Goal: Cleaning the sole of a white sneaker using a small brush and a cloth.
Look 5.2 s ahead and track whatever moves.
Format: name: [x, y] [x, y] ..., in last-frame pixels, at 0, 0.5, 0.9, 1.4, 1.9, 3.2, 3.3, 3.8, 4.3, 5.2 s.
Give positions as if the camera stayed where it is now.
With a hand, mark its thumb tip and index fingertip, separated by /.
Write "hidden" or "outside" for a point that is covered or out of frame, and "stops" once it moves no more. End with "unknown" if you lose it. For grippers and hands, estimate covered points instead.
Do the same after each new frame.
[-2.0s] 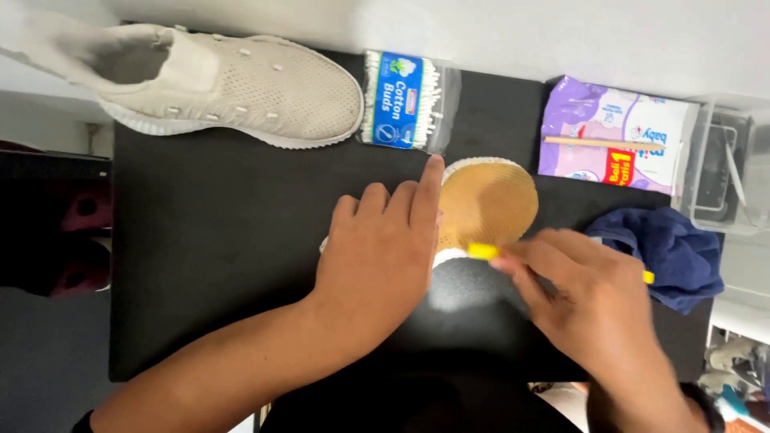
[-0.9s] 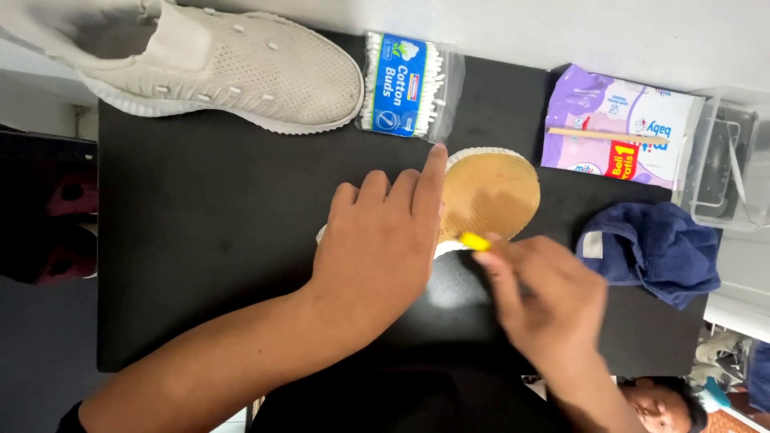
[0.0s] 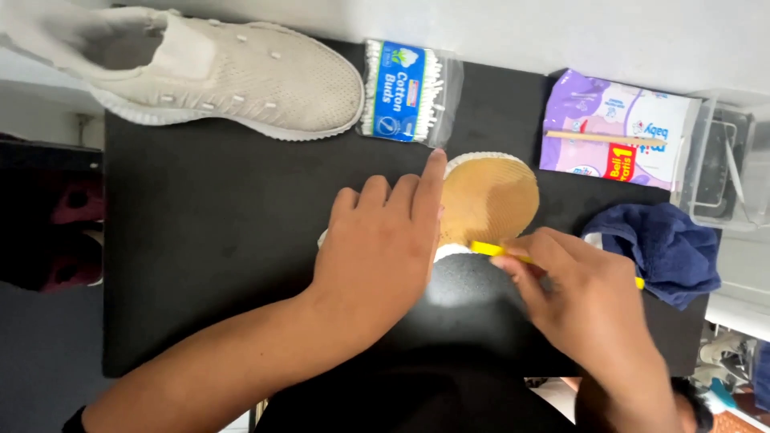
small yellow brush: [547, 262] [542, 249] [517, 256] [541, 269] [522, 265] [568, 254] [549, 259] [576, 232] [558, 239] [525, 254]
right hand: [506, 259]/[512, 253] [488, 244]/[497, 238] [482, 251]/[487, 255] [505, 269]/[508, 264] [481, 266]/[483, 256] [535, 246]/[543, 239] [517, 251]/[523, 245] [545, 221]/[547, 223] [518, 232]/[525, 228] [487, 251]/[493, 243]

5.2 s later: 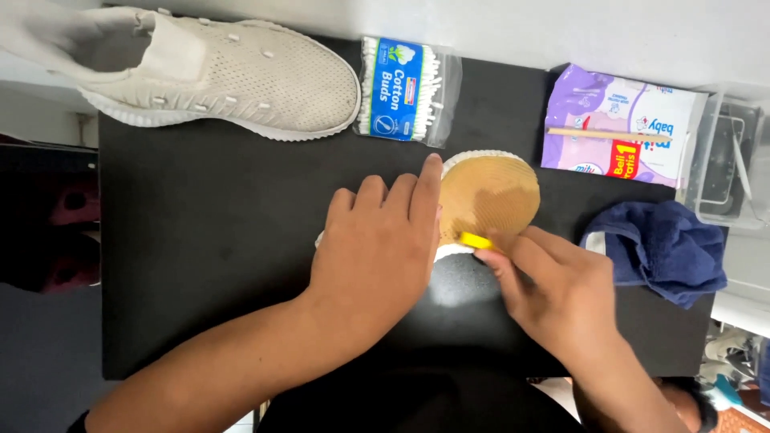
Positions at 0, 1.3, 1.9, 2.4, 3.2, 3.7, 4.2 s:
small yellow brush: [523, 257] [742, 176] stops
dark blue cloth: [656, 249] [656, 249] [591, 269] [517, 210] [512, 236] [582, 267] [580, 241]
left hand: [432, 208]/[431, 157] [427, 215]/[434, 163] [431, 221]/[446, 173] [416, 222]/[438, 177] [426, 226]/[439, 182] [420, 222]/[438, 184] [420, 223]/[439, 183]
right hand: [485, 253]/[492, 244] outside/[769, 159] [564, 288]/[620, 264] [518, 221]/[527, 171] [488, 253]/[472, 219] [568, 322]/[550, 255] [578, 252]/[579, 214]

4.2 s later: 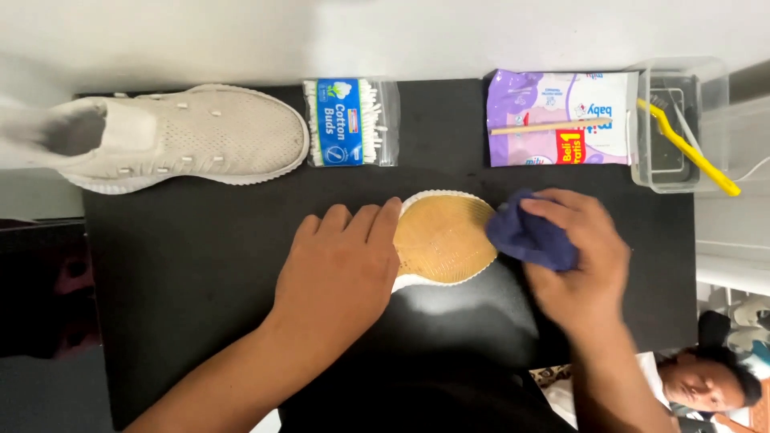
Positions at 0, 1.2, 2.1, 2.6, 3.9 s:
dark blue cloth: [532, 233] [539, 231] [502, 259] [469, 256] [578, 240]
left hand: [381, 241]/[392, 201] [374, 245]/[391, 203] [376, 243]/[390, 206] [377, 243]/[389, 205] [404, 308]/[421, 233]
right hand: [536, 244]/[526, 209] [537, 237]/[527, 220] [476, 300]/[455, 284] [446, 302]/[422, 289] [548, 269]/[564, 233]

